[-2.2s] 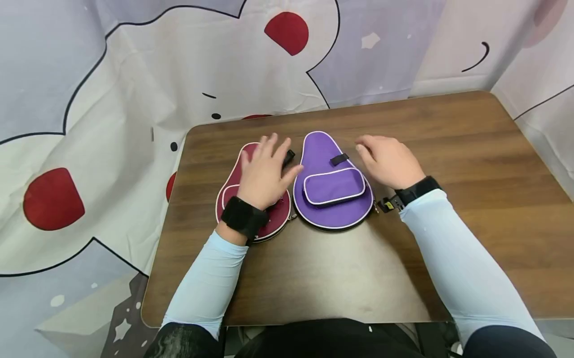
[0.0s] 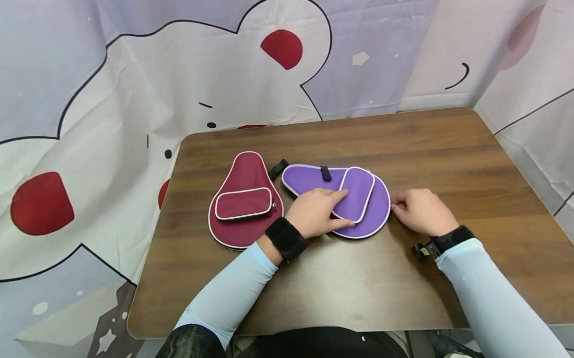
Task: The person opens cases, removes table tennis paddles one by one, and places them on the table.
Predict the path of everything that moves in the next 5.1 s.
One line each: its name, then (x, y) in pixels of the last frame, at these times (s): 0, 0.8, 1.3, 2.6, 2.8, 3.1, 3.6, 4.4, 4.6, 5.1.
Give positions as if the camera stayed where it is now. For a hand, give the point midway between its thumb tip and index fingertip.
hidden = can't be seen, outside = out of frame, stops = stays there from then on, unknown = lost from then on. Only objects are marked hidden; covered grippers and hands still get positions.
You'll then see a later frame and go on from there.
purple paddle case: (345, 197) (350, 201) (350, 198) (338, 197) (334, 203) (331, 208) (331, 210) (331, 214) stops
left hand: (353, 208) (338, 211) (341, 210) (335, 212) (327, 223) (325, 205) (325, 190) (321, 193) stops
right hand: (397, 209) (401, 191) (400, 192) (387, 198) (383, 194) (376, 187) (373, 186) (372, 189) stops

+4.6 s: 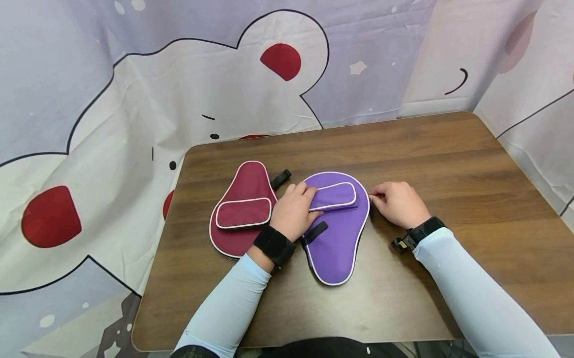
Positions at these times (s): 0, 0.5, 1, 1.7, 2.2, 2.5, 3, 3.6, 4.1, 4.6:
right hand: (373, 196) (373, 197) (374, 200) (371, 204) (372, 208) (373, 209) (373, 214) (372, 218) (371, 221) (370, 226)

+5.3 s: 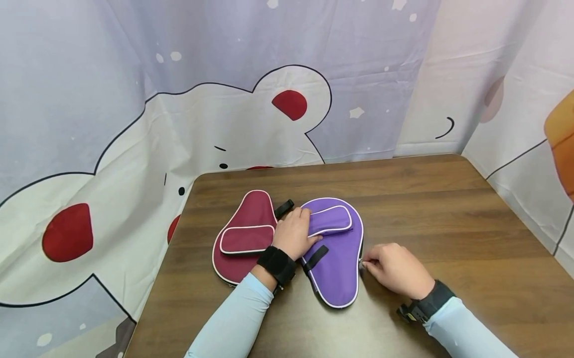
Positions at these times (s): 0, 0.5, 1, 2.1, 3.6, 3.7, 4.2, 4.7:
right hand: (366, 267) (366, 279) (366, 292) (363, 317) (340, 329) (338, 328) (332, 317) (321, 305)

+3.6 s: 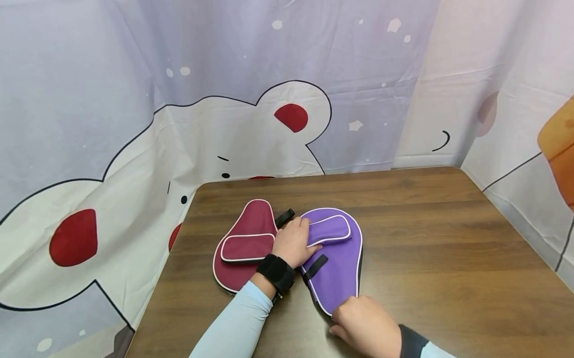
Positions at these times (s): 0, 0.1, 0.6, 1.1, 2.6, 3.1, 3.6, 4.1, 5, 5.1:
purple paddle case: (331, 257) (331, 256) (329, 254) (329, 254) (328, 253) (328, 250) (329, 246) stops
maroon paddle case: (249, 247) (249, 247) (249, 247) (249, 247) (243, 244) (236, 242) (220, 245) stops
left hand: (317, 237) (316, 237) (315, 234) (315, 233) (315, 232) (305, 229) (288, 231) (305, 240) (309, 246) (307, 244)
right hand: (339, 336) (337, 336) (332, 325) (321, 312) (312, 299) (315, 295) (318, 291) (321, 277) (362, 239) (360, 237)

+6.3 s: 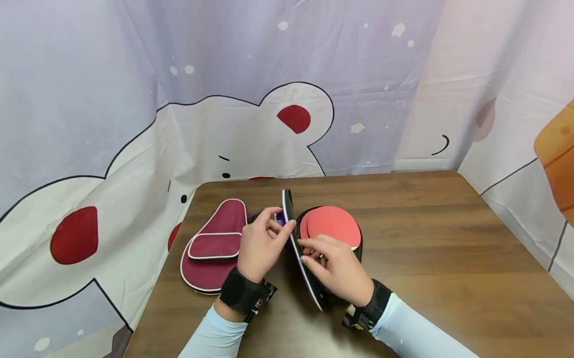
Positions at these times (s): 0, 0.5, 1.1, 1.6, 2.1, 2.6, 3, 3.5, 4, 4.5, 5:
red table tennis paddle: (335, 232) (335, 232) (340, 235) (344, 232) (388, 217) (420, 206) (439, 200) stops
left hand: (290, 218) (273, 217) (269, 220) (271, 223) (269, 226) (270, 227) (270, 227) (271, 226) (272, 226) stops
right hand: (302, 252) (339, 253) (347, 269) (356, 263) (400, 247) (432, 234) (454, 227) (457, 227) (457, 227) (414, 233) (361, 265)

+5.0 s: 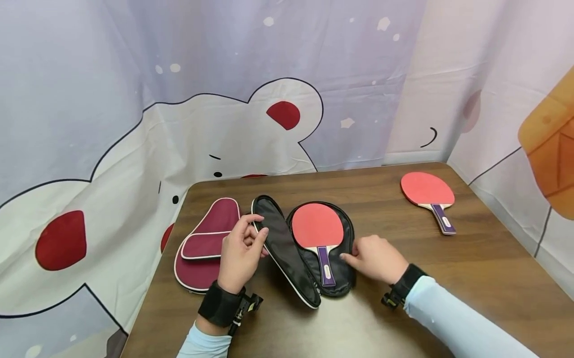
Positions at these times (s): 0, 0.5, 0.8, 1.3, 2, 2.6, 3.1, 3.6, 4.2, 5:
red table tennis paddle: (318, 233) (317, 233) (316, 233) (318, 231) (342, 214) (366, 204) (376, 201) stops
right hand: (353, 259) (328, 271) (326, 270) (330, 267) (356, 245) (378, 231) (389, 226) (394, 225) (384, 223) (286, 269)

